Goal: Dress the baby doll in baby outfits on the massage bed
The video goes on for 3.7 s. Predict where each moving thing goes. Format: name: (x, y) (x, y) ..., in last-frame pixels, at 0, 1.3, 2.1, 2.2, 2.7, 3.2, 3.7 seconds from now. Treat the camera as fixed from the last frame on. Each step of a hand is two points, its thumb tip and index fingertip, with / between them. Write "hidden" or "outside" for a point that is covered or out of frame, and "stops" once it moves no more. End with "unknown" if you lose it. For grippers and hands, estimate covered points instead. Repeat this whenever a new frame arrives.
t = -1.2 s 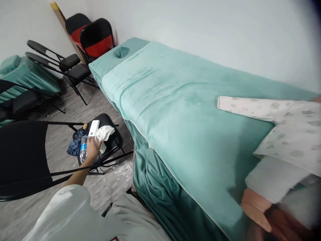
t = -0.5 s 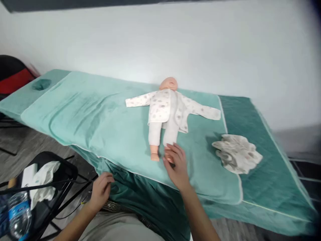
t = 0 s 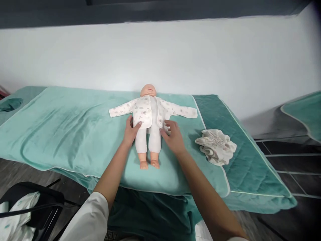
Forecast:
white patterned baby pants: (217, 146) (217, 146) (213, 145) (211, 151) (170, 150) (141, 156) (143, 153)
left hand: (141, 123)/(133, 116) (133, 122)/(132, 121) (153, 164)/(153, 155) (156, 171)/(161, 164) (145, 145)/(145, 132) (116, 112)/(116, 122) (135, 124)/(125, 123)
right hand: (162, 130)/(164, 122) (172, 127)/(170, 131) (204, 151)/(208, 153) (200, 148)/(203, 150) (174, 127)/(173, 123) (153, 145)/(173, 139) (146, 157)/(159, 150)

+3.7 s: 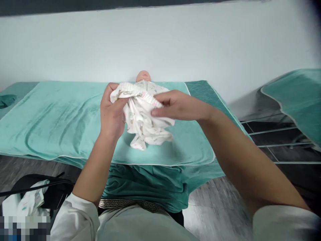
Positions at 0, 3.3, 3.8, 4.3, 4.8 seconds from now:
baby doll: (143, 78) (143, 78) (143, 101) (160, 96) (165, 101)
white patterned baby pants: (143, 114) (142, 131) (142, 131) (142, 131) (166, 131)
white patterned baby shirt: (150, 86) (150, 86) (145, 96) (157, 93) (164, 96)
left hand: (135, 93)/(127, 95) (142, 189)/(144, 194) (137, 111)/(127, 107) (158, 107)/(148, 99) (157, 120)/(153, 119)
right hand: (146, 115)/(155, 115) (204, 181)/(200, 185) (157, 100)/(153, 102) unknown

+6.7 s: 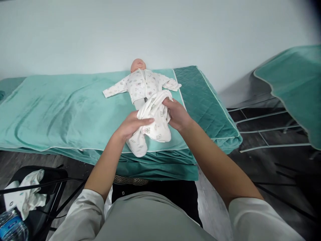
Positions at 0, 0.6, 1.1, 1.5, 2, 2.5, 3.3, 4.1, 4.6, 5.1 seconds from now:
white patterned baby pants: (152, 123) (155, 132) (156, 136) (153, 132) (152, 116) (150, 114) (146, 115) (145, 109) (145, 113) (142, 111)
left hand: (153, 121)/(154, 115) (155, 123)/(155, 119) (151, 127)/(152, 124) (156, 117)/(154, 116) (152, 99)/(151, 99) (148, 99)/(148, 95) (141, 106)/(141, 100) (138, 106)/(139, 103) (142, 107)/(144, 107) (138, 103)/(140, 104)
right hand: (160, 98)/(153, 99) (165, 120)/(159, 118) (158, 122)/(156, 119) (161, 115)/(160, 115) (163, 101)/(161, 102) (158, 107)/(160, 106) (162, 105)/(163, 101) (145, 95)/(148, 95) (145, 103)/(148, 100) (140, 102)/(141, 102)

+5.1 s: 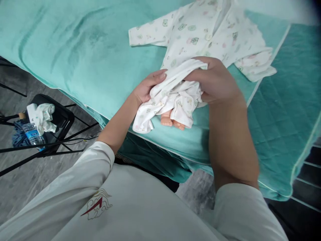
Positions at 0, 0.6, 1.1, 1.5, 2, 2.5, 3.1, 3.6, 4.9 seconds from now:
white patterned baby pants: (171, 94) (169, 98) (165, 102) (167, 102) (164, 109) (172, 122) (167, 117) (162, 108) (162, 105)
left hand: (172, 74)/(173, 76) (170, 79)/(174, 71) (177, 78)/(176, 75) (182, 73)/(175, 75) (181, 105)/(171, 107) (170, 132)/(167, 132) (155, 104)/(153, 109) (158, 66)/(156, 72) unknown
right hand: (176, 75)/(179, 74) (174, 92)/(167, 79) (186, 74)/(185, 70) (183, 79)/(182, 73) (184, 91)/(181, 85) (180, 103)/(174, 99) (172, 101)/(173, 97) (176, 86)/(176, 85) (174, 85)/(176, 81)

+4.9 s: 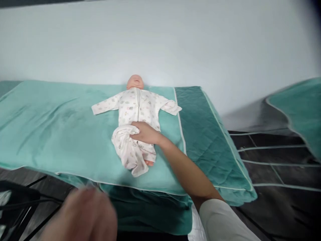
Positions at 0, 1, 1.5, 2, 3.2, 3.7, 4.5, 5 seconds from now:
white patterned baby pants: (131, 149) (130, 147) (128, 147) (131, 148) (135, 148) (136, 153) (135, 136) (137, 134)
white patterned baby shirt: (138, 107) (138, 107) (138, 107) (138, 107) (136, 109) (135, 99) stops
right hand: (129, 135)/(130, 132) (130, 135)/(131, 133) (129, 136)/(131, 132) (126, 135)/(130, 131) (174, 119)/(174, 119) (135, 135)/(138, 137) (148, 117)/(151, 114) (150, 100)/(152, 101)

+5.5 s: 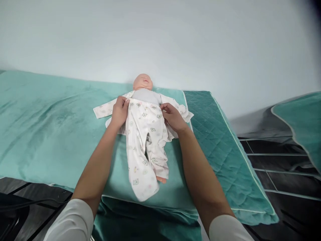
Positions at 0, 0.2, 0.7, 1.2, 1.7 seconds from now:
left hand: (129, 100)/(127, 103) (129, 101)/(128, 103) (131, 116)/(131, 114) (131, 110)/(134, 111) (132, 111)/(133, 112)
right hand: (160, 113)/(159, 110) (161, 117)/(160, 112) (157, 115)/(159, 115) (155, 118)/(153, 108) (158, 114)/(160, 113)

